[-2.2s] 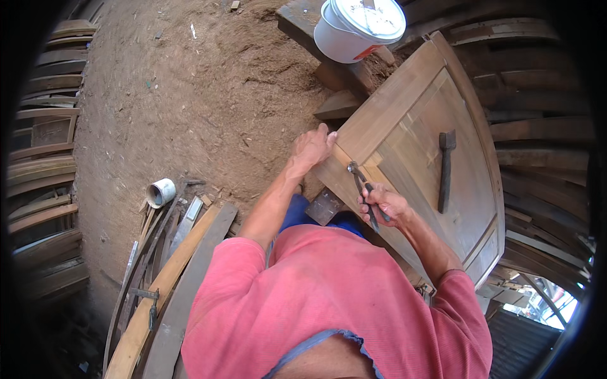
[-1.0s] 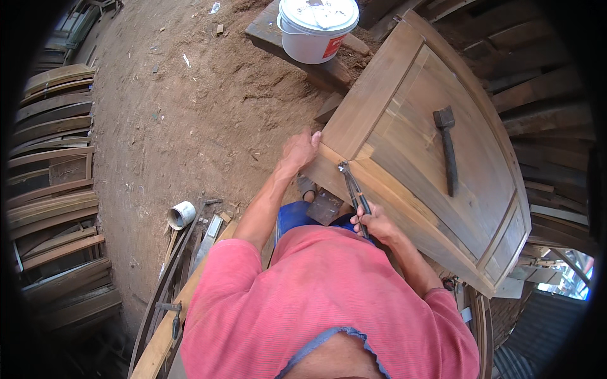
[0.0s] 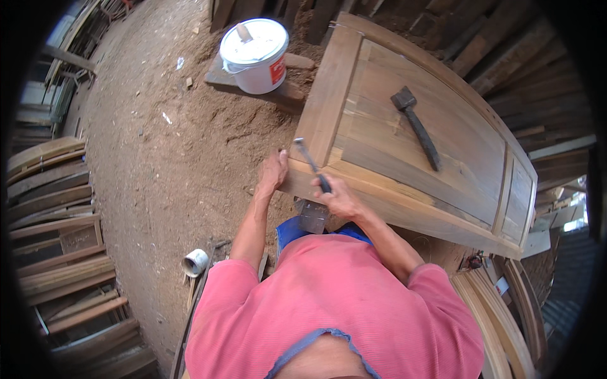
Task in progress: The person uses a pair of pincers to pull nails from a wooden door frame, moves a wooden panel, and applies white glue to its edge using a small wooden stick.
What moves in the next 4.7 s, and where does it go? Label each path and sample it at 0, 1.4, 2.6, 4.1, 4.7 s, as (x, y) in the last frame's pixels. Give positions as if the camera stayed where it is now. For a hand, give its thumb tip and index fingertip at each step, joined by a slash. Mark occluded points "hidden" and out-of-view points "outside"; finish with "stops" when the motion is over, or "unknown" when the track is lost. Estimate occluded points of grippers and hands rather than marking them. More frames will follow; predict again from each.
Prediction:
metal pincers: (312, 165) (453, 285) (506, 280) (522, 262) (519, 266)
left hand: (284, 154)/(277, 154) (390, 221)/(405, 191) (486, 254)/(498, 240) (505, 260)/(509, 245) (517, 266)/(515, 266)
right hand: (324, 195)/(319, 188) (450, 286)/(451, 285) (504, 283)/(505, 281) (522, 268)/(523, 265) (521, 273)/(520, 269)

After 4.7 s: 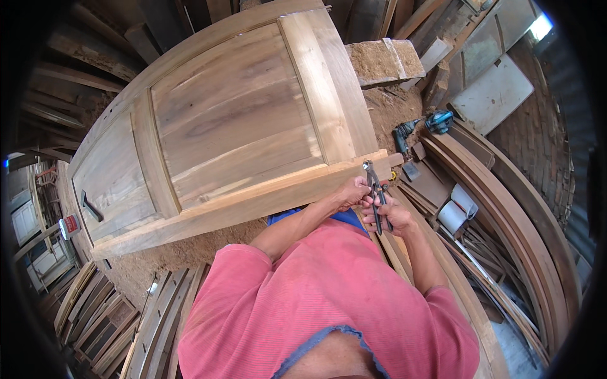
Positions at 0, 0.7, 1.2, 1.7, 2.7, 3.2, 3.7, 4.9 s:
metal pincers: (375, 190) (379, 181) (383, 177) (383, 177) (372, 188) (372, 188) (372, 184) (368, 186)
left hand: (371, 190)/(371, 190) (322, 198)/(331, 171) (321, 192)/(332, 171) (322, 192)/(332, 171) (321, 196)/(331, 173) stops
right hand: (376, 211)/(371, 201) (389, 189)/(385, 186) (393, 187)/(392, 183) (395, 187)/(394, 183) (370, 207)/(372, 202) (373, 204)/(372, 200) (372, 202)/(373, 200) (363, 205)/(364, 208)

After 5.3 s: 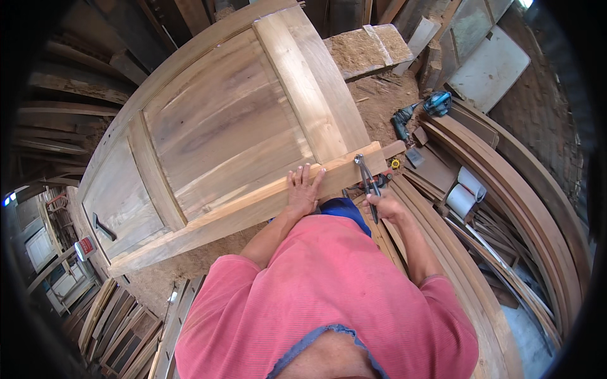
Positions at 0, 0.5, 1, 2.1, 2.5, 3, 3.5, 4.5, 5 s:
metal pincers: (368, 182) (380, 174) (367, 176) (228, 169) (216, 176) (197, 164) (202, 173) stops
right hand: (366, 195)/(365, 199) (390, 180)/(390, 184) (369, 196)/(375, 199) (252, 172)/(256, 161) (241, 179)/(245, 164) (222, 164)/(228, 152) (237, 178)/(249, 166) (244, 214)/(252, 213) (233, 217)/(241, 217)

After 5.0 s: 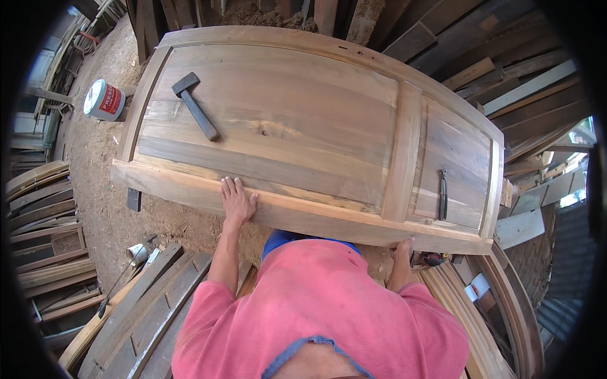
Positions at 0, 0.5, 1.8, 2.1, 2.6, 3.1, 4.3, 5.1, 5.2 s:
dark hammer: (195, 107) (195, 107) (163, 105) (127, 143) (123, 155) (119, 164) (350, 322) (430, 297) (451, 292)
long wooden door stile: (318, 217) (318, 213) (318, 213) (318, 213) (235, 200) (258, 207) (324, 209) (336, 220) (337, 223)
left hand: (255, 195)/(236, 178) (256, 201)/(246, 178) (138, 180)/(133, 182) (141, 181)/(133, 184) (138, 186)/(129, 190) (174, 203)/(182, 202) (277, 232)/(287, 201) (257, 230)/(267, 196) (261, 232)/(269, 197)
right hand: (413, 238)/(405, 241) (341, 164)/(362, 160) (164, 123)/(168, 119) (135, 147)/(139, 140) (131, 159)/(136, 153) (128, 169)/(133, 162) (338, 321)/(337, 319) (418, 300)/(414, 297) (434, 296)/(432, 294)

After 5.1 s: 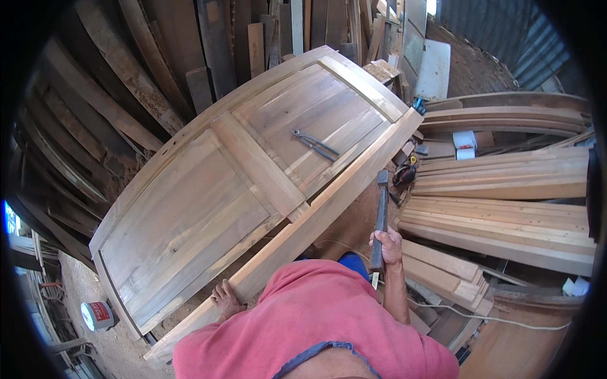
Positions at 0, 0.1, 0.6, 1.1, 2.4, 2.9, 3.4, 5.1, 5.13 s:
dark hammer: (381, 220) (390, 196) (423, 118) (420, 89) (384, 99) stops
long wooden door stile: (285, 246) (286, 247) (282, 260) (294, 249) (303, 260) (282, 271) (285, 279) outside outside
left hand: (241, 306)/(220, 281) (243, 306)/(221, 281) (261, 293)/(262, 306) (310, 230)/(312, 229) (317, 239)/(317, 239) (273, 278)/(275, 276) (274, 293)/(271, 280) outside outside
right hand: (377, 233)/(375, 233) (382, 216)/(383, 215) (416, 115)/(417, 116) (418, 95)/(417, 93) (385, 103)/(386, 100) (374, 187)/(365, 180) (396, 176)/(384, 166) (313, 278)/(305, 273) (311, 278)/(303, 273)

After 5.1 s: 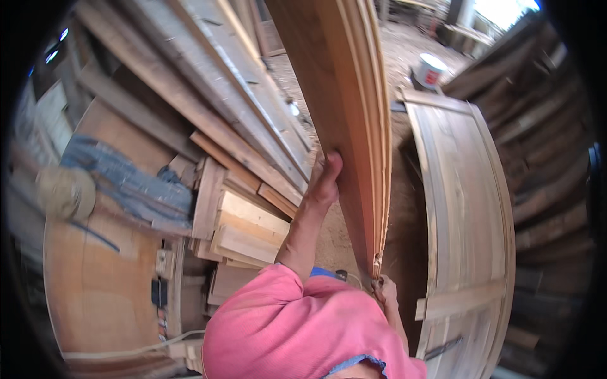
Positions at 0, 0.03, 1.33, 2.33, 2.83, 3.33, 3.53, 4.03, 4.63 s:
long wooden door stile: (353, 142) (337, 136) (189, 118) (283, 180) (283, 180) hidden hidden hidden hidden
left hand: (333, 159)/(354, 141) (322, 163)/(341, 145) (214, 130)/(204, 131) (407, 256)/(407, 251) (446, 276)/(458, 266) (454, 292)/(467, 289) (461, 289)/(473, 286) (477, 304)/(490, 293) (477, 300)/(489, 291)
right hand: (375, 285)/(380, 281) (376, 284)/(382, 280) (388, 299)/(386, 305) (429, 351)/(428, 356) (369, 353)/(362, 345) (381, 331)/(383, 320) (395, 333)/(397, 321) (391, 334)/(388, 322) (378, 322)/(381, 314)

